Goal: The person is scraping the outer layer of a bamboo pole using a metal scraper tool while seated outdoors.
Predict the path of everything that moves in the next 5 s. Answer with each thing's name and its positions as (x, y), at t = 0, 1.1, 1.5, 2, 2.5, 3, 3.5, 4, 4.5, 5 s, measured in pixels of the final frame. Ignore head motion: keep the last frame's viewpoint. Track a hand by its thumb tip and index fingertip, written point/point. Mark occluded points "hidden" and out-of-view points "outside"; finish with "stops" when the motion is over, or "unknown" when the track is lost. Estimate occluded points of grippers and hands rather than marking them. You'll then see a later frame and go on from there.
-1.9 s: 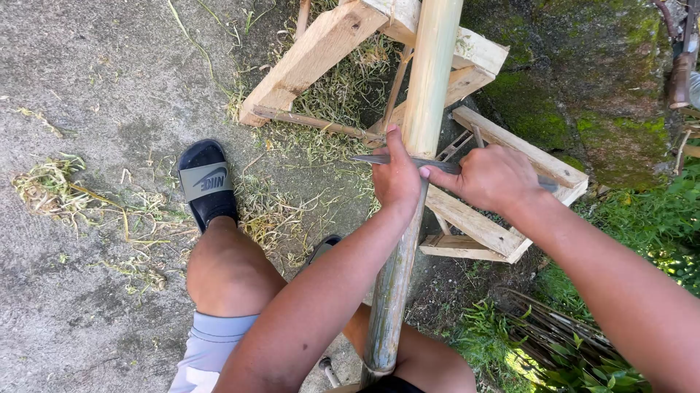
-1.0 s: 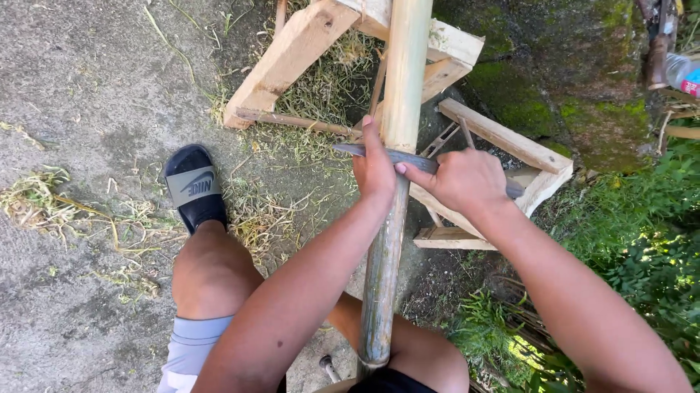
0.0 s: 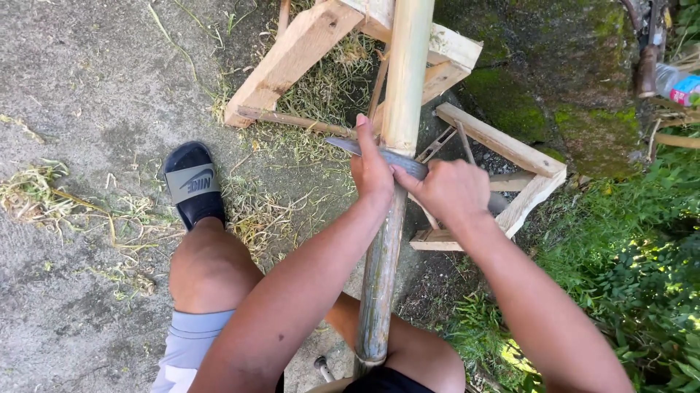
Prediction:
large knife with wooden handle: (416, 168) (428, 161) (421, 159) (421, 162) (420, 157) (419, 157) (414, 154) (410, 155) (469, 246) (495, 261)
bamboo pole: (396, 186) (400, 179) (398, 180) (399, 179) (406, 180) (404, 177) (403, 177) (403, 182) (388, 191) (367, 202)
left hand: (360, 119)/(383, 130) (365, 121)/(390, 142) (361, 120)/(390, 151) (358, 120)/(388, 144) (356, 127)/(390, 145) (353, 118)/(383, 139) (349, 121)/(387, 144) (349, 111)/(386, 133) (388, 134)/(377, 145) (358, 131)/(369, 135)
right hand: (393, 173)/(435, 185) (396, 172)/(456, 178) (389, 169)/(447, 174) (392, 170)/(447, 179) (388, 166)/(445, 171) (390, 164)/(445, 170) (382, 162)/(438, 165) (391, 157)/(433, 171) (497, 248)/(447, 277) (518, 265)/(466, 289)

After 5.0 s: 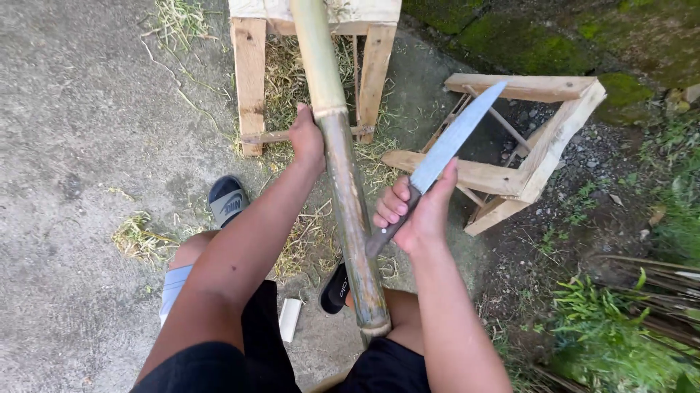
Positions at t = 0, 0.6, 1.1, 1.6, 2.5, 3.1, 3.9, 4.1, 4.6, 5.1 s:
large knife with wooden handle: (435, 164) (430, 164) (440, 201) (383, 172) (422, 116) (419, 103) (391, 106) (395, 95) (446, 165) (454, 173)
bamboo pole: (342, 164) (333, 168) (342, 156) (339, 146) (362, 146) (361, 140) (359, 137) (358, 136) (361, 145) (356, 171)
left hand: (304, 100)/(324, 103) (348, 179)/(359, 180) (366, 199)/(355, 200) (369, 193)/(367, 192) (375, 151)/(357, 151) (378, 149)/(369, 150) (376, 148)/(365, 145) (375, 146)/(365, 144) (379, 159)/(373, 148) (390, 251)/(359, 236)
right hand: (464, 161)/(414, 200) (402, 165)/(388, 174) (408, 205)/(396, 204) (375, 192)/(395, 201) (394, 128)/(460, 121) (388, 120)/(460, 113) (365, 123)/(427, 118) (364, 114)/(431, 91) (436, 186)/(444, 199) (440, 191)/(443, 206)

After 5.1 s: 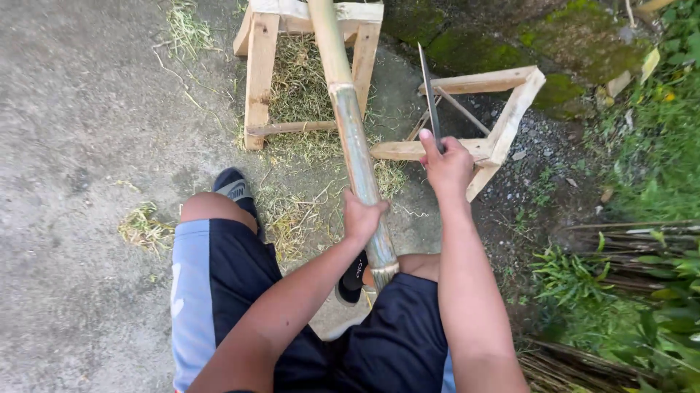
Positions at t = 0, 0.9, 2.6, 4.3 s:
large knife with wooden handle: (433, 118) (510, 356) (326, 183) (337, 127)
bamboo pole: (352, 133) (350, 131) (340, 97) (350, 119)
left hand: (387, 201)/(359, 194) (389, 246)/(368, 226) (376, 213)/(354, 199) (367, 155)/(352, 156)
right hand: (424, 133)/(428, 151) (488, 361)/(496, 372) unknown

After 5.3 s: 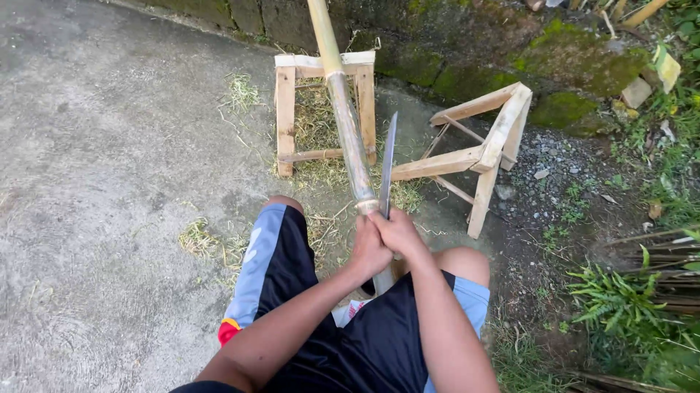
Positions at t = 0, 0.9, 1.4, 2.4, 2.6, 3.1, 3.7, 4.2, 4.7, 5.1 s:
large knife with wooden handle: (386, 183) (421, 170) (408, 169) (424, 175) (417, 198) (426, 192) (424, 183) (425, 179) (431, 177) (431, 177)
left hand: (400, 236)/(386, 213) (379, 202)/(372, 187) (377, 199)/(372, 186) (376, 209)/(339, 190) (376, 207)/(340, 187) (373, 175)/(338, 159) (367, 173)/(337, 161) (383, 239)/(376, 212) (383, 263)/(382, 238) (390, 263)/(384, 243)
right hand: (372, 212)/(376, 214) (405, 178)/(397, 187) (392, 175)/(386, 184) (402, 208)/(393, 215) (402, 220)/(398, 223) (412, 207)/(407, 212) (410, 203)/(405, 209) (411, 194)/(410, 211) (419, 188)/(411, 206) (421, 188)/(412, 206)

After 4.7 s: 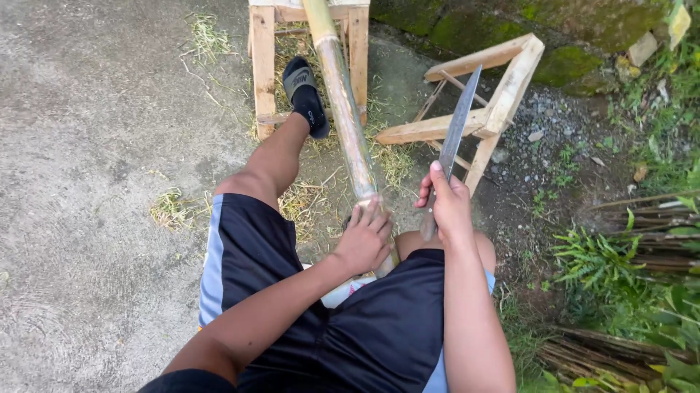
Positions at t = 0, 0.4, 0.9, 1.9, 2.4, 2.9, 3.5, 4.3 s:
large knife with wooden handle: (450, 153) (450, 152) (433, 145) (430, 148) (426, 148) (412, 171) (400, 160) (399, 161)
left hand: (390, 244)/(388, 217) (398, 244)/(390, 222) (395, 231)/(388, 198) (384, 197)/(382, 191) (389, 218)/(379, 219) (353, 235)/(337, 247) (336, 219)/(321, 231) (378, 201)/(362, 191)
right hand: (436, 165)/(425, 184) (438, 166)/(426, 185) (418, 170)/(414, 180) (418, 171)/(416, 184) (415, 172)/(414, 182) (408, 202)/(412, 200) (404, 172)/(416, 187) (401, 179)/(425, 191)

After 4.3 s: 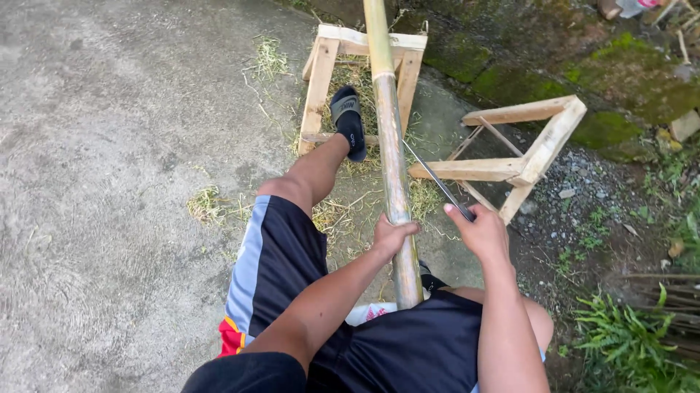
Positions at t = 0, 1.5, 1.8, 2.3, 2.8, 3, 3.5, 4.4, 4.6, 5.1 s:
large knife with wooden handle: (446, 192) (447, 180) (453, 185) (445, 209) (434, 214) (425, 225) (439, 207) (441, 217) stops
bamboo pole: (392, 147) (396, 135) (397, 134) (397, 144) stops
left hand: (418, 228)/(403, 216) (421, 216)/(388, 189) (421, 216)/(385, 187) (383, 177)/(374, 165) (395, 221)/(398, 235) (374, 201)/(381, 218) (376, 208)/(385, 217) (406, 188)/(395, 177) (405, 188)/(397, 178) (406, 187)/(401, 179)
right hand: (447, 208)/(467, 224) (449, 202)/(465, 212) (455, 210)/(469, 208) (462, 236)/(472, 222) (454, 238)/(463, 226) (448, 242)/(454, 229) (508, 200)/(504, 182) (509, 196)/(504, 211) stops

